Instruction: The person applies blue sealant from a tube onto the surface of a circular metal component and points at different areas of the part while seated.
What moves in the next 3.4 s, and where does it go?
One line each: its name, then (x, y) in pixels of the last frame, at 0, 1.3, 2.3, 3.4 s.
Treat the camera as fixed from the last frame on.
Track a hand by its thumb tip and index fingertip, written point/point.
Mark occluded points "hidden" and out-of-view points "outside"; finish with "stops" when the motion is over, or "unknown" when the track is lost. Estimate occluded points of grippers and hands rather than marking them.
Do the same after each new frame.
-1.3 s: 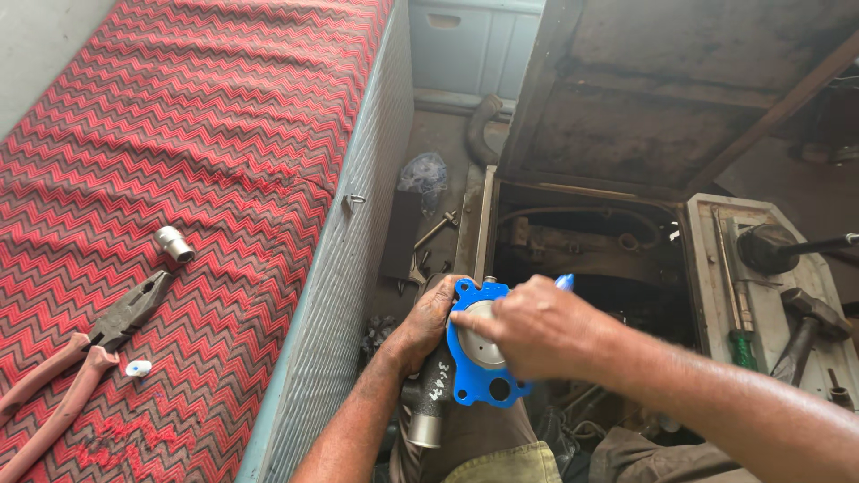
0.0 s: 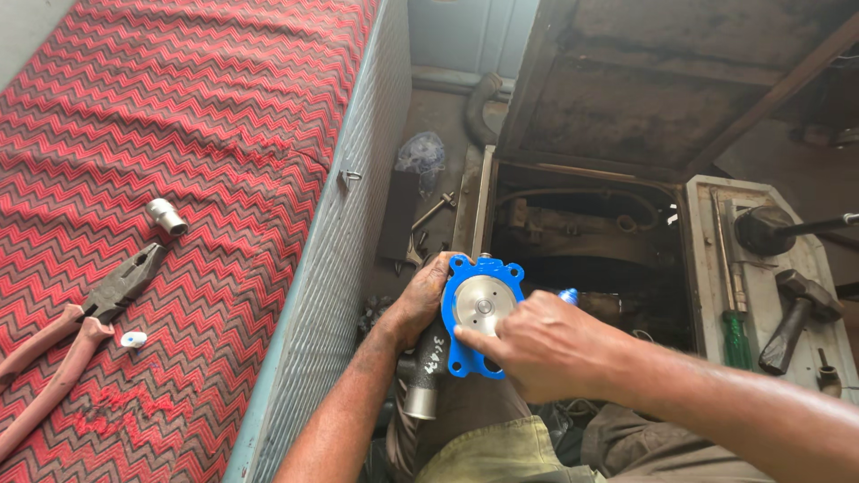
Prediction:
blue sealant tube: (568, 297) (642, 309) (634, 316) (615, 346)
right hand: (516, 368)/(464, 326) (574, 364)/(519, 325) (569, 371)/(520, 328) (553, 389)/(509, 354)

